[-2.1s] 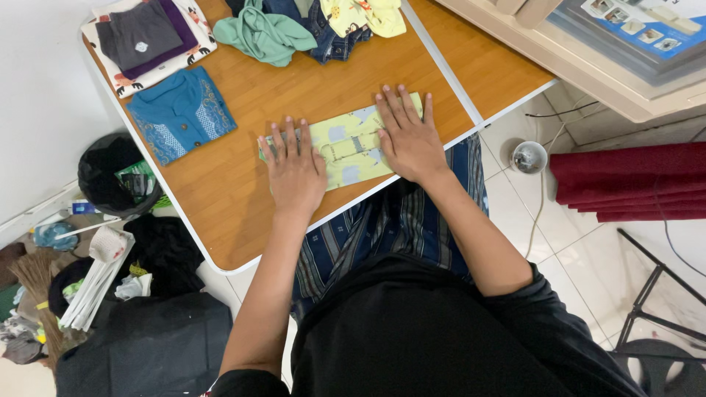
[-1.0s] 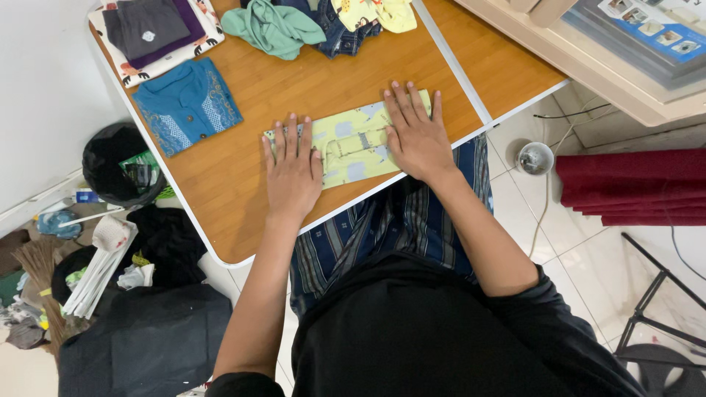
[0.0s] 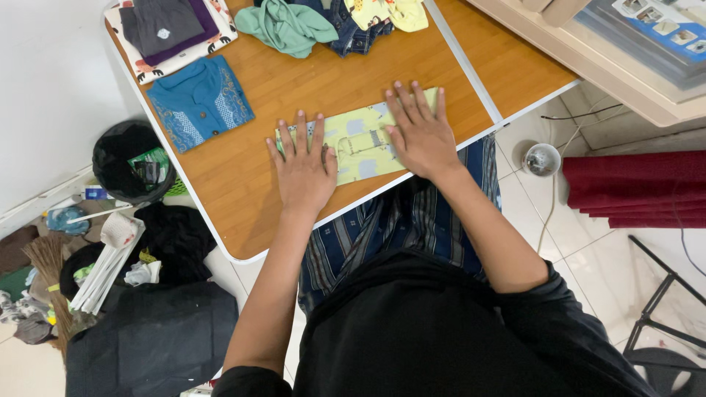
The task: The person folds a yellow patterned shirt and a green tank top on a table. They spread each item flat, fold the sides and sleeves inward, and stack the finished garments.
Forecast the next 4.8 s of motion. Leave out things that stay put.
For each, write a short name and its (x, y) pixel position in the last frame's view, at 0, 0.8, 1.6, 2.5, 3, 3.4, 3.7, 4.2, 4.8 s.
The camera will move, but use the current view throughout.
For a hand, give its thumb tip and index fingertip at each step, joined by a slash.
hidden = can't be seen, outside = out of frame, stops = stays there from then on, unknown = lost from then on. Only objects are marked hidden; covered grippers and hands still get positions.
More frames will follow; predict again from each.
left hand: (330, 150)/(318, 116) (329, 143)/(318, 111) (386, 136)/(367, 101) (329, 144)/(319, 109) (330, 143)/(320, 109) (332, 144)/(322, 108) (332, 145)/(322, 109) (335, 169)/(336, 159) (304, 141)/(311, 120)
right hand: (388, 126)/(390, 89) (404, 124)/(407, 86) (404, 126)/(406, 86) (379, 126)/(387, 87) (355, 140)/(354, 105) (402, 126)/(405, 90) (401, 127)/(406, 90) (415, 126)/(416, 102) (418, 153)/(406, 134)

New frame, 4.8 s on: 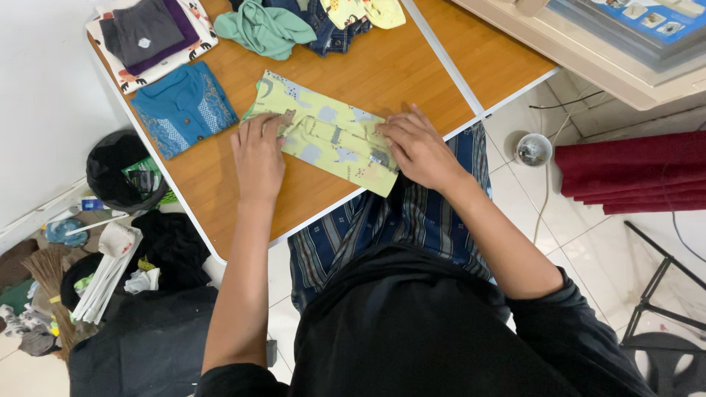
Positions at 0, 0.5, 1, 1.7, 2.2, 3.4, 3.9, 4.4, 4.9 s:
yellow-green animal-print shirt with green collar: (329, 132) (321, 131) (325, 130) (336, 165) (335, 162) (339, 158) (351, 153) (350, 150) (343, 148)
left hand: (282, 140)/(287, 119) (380, 208)/(382, 180) (369, 184)/(370, 171) (302, 165)/(306, 163) (303, 160)/(285, 149) (306, 152)/(309, 140) (309, 167)/(314, 183) (300, 169)/(309, 177) (298, 143)/(295, 120)
right hand: (393, 147)/(380, 128) (418, 173)/(384, 143) (398, 181)/(390, 156) (357, 151)/(351, 136) (352, 145)/(355, 112) (340, 162)/(337, 145) (345, 163)/(328, 137) (343, 154)/(323, 122) (338, 146)/(322, 113)

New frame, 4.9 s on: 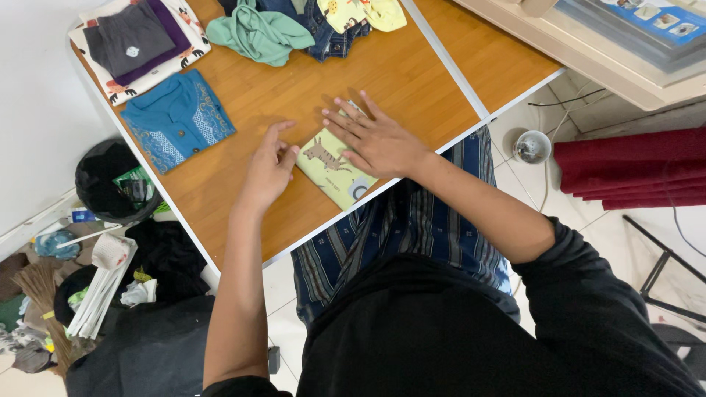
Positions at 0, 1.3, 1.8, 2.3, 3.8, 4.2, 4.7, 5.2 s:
yellow-green animal-print shirt with green collar: (346, 154) (365, 120) (354, 149) stops
left hand: (299, 151)/(295, 126) (330, 160)/(349, 124) (346, 193)/(343, 161) (370, 134)/(362, 109) (353, 148)/(346, 116) (353, 149)/(346, 114) (354, 150)/(347, 115) (350, 149)/(335, 114)
right hand: (342, 153)/(323, 119) (367, 119)/(371, 78) (365, 141)/(367, 104) (367, 140)/(367, 102) (357, 148)/(353, 110) (359, 148)/(357, 110) (359, 149)/(356, 110) (372, 182)/(364, 159)

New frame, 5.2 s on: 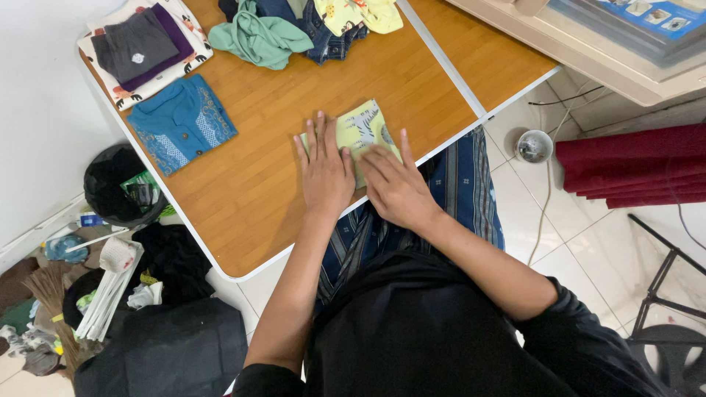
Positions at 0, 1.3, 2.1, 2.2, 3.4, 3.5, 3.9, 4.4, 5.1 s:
yellow-green animal-print shirt with green collar: (351, 149) (370, 151) (368, 156) stops
left hand: (347, 151)/(332, 117) (373, 175)/(364, 139) (367, 180)/(361, 146) (363, 184)/(358, 149) (362, 151)/(350, 115) (361, 154)/(352, 120) (341, 155)/(323, 121) (362, 156)/(348, 122) (362, 162)/(356, 127)
right hand: (369, 183)/(361, 160) (377, 171)/(374, 136) (380, 175)/(378, 137) (383, 176)/(383, 137) (366, 151)/(365, 115) (366, 151)/(365, 115) (385, 146)/(392, 107) (370, 154)/(370, 116) (372, 156)/(369, 120)

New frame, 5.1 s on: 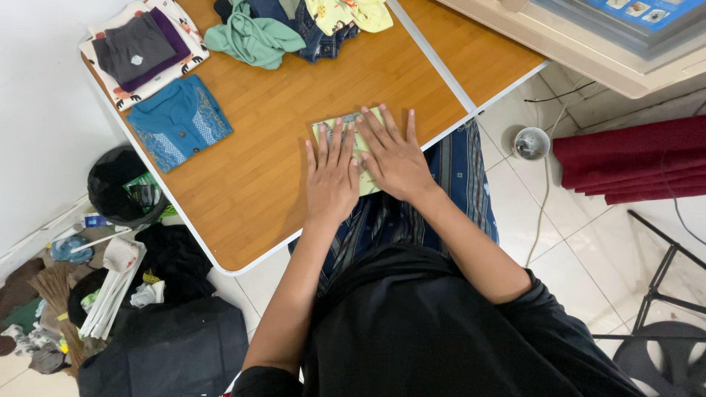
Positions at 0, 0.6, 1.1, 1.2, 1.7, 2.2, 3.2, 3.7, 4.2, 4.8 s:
left hand: (354, 159)/(347, 125) (325, 173)/(311, 144) (344, 149)/(330, 122) (348, 152)/(331, 122) (302, 167)/(290, 143) (312, 158)/(304, 147) (321, 196)/(329, 178) (347, 142)/(338, 112) (327, 147)/(313, 115) (335, 154)/(324, 121)
right hand: (364, 153)/(361, 118) (379, 160)/(380, 146) (347, 156)/(336, 117) (347, 153)/(338, 119) (351, 130)/(342, 103) (362, 134)/(344, 122) (390, 179)/(373, 165) (353, 146)/(349, 110) stops

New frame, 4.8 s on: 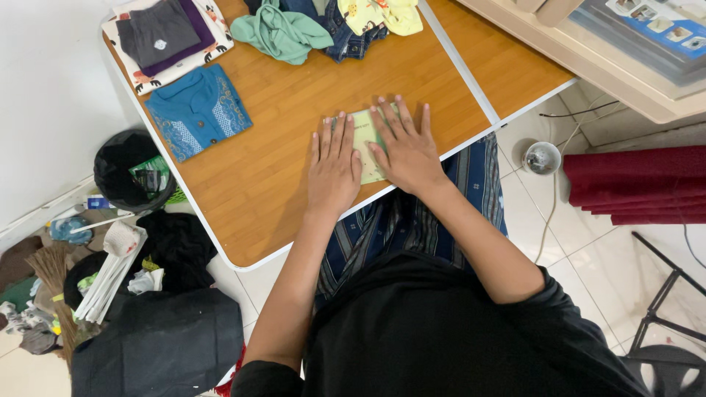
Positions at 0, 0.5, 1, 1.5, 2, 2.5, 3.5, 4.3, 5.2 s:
yellow-green animal-print shirt with green collar: (364, 144) (367, 144) (383, 155) (380, 157) (382, 159) (376, 153) (246, 153) (196, 115) (194, 114)
left hand: (356, 151)/(348, 117) (354, 151)/(350, 127) (346, 165)/(351, 156) (349, 132)/(338, 121) (349, 136)/(338, 129) (357, 161)/(353, 144) (227, 176)/(210, 152) (178, 136)/(160, 113) (198, 126)/(172, 98)
right hand: (372, 144)/(375, 108) (380, 184)/(379, 161) (415, 137)/(417, 117) (402, 129)/(408, 112) (400, 128)/(408, 112) (395, 155)/(391, 124) (278, 152)/(252, 115) (226, 115)/(198, 79) (201, 124)/(188, 91)

